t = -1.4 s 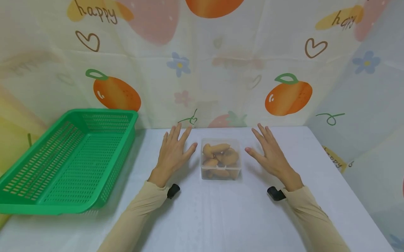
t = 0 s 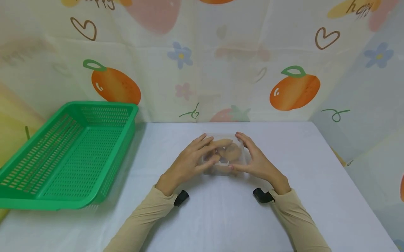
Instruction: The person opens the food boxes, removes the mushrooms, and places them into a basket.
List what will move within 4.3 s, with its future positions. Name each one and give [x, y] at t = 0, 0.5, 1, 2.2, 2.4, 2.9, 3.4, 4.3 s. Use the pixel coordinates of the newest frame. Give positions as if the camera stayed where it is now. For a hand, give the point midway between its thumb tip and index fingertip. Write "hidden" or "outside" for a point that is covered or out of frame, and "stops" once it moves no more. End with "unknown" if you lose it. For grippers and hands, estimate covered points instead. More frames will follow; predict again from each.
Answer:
left hand: [213, 154] [219, 161] [220, 160] stops

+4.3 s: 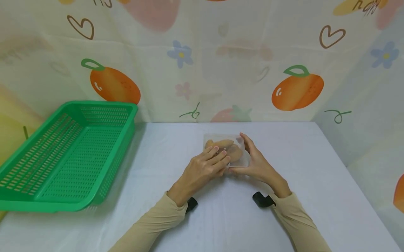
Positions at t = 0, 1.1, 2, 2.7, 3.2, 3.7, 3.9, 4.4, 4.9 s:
yellow-brown mushroom with thick stem: [220, 143] [220, 143] [220, 143] [220, 144] [218, 142] [211, 142] [212, 142] [211, 147] [208, 147]
left hand: [223, 162] [207, 144] [204, 142] [210, 146] [207, 144] [201, 141] [201, 143] [202, 147] [203, 149]

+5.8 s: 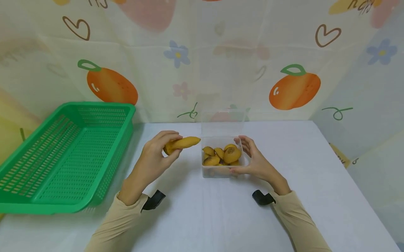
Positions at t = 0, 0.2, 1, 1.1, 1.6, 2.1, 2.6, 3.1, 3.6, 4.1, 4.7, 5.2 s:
yellow-brown mushroom with thick stem: [182, 143] [171, 143] [127, 150] [124, 151] [103, 153] [92, 155] [88, 159] [90, 162] [90, 174] hidden hidden [83, 181]
left hand: [178, 144] [167, 145] [125, 151] [121, 152] [101, 154] [91, 156] [87, 159] [91, 162] [94, 163] [96, 159] [108, 160] [137, 158]

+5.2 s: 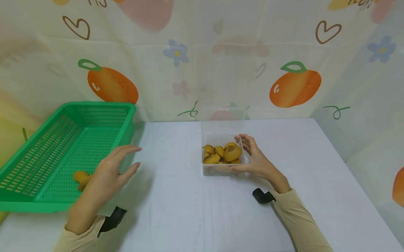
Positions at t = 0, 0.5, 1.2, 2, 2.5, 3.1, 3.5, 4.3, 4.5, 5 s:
left hand: [137, 157] [162, 155] [189, 154] [207, 158] [211, 156] [215, 159] [215, 159] [218, 159] [217, 160] [209, 157]

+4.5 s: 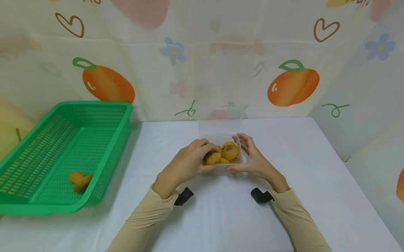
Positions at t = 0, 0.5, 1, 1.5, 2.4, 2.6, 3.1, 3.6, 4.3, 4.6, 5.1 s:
yellow-brown mushroom with round cap: [213, 157] [208, 157] [197, 153] [175, 156] [138, 159] [132, 158] [120, 156] [101, 154] [86, 154] [82, 156] [81, 163]
left hand: [214, 160] [207, 157] [193, 154] [171, 155] [133, 158] [126, 157] [114, 156] [95, 153] [80, 152] [77, 153] [81, 160]

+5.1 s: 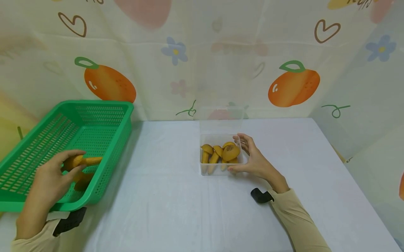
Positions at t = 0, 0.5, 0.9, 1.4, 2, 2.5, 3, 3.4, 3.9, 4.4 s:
yellow-brown mushroom with round cap: [83, 162] [83, 167] [99, 147] stops
left hand: [83, 159] [86, 163] [91, 162] [96, 159] [116, 159] [131, 157] [158, 154] [173, 153] [186, 152] [200, 150]

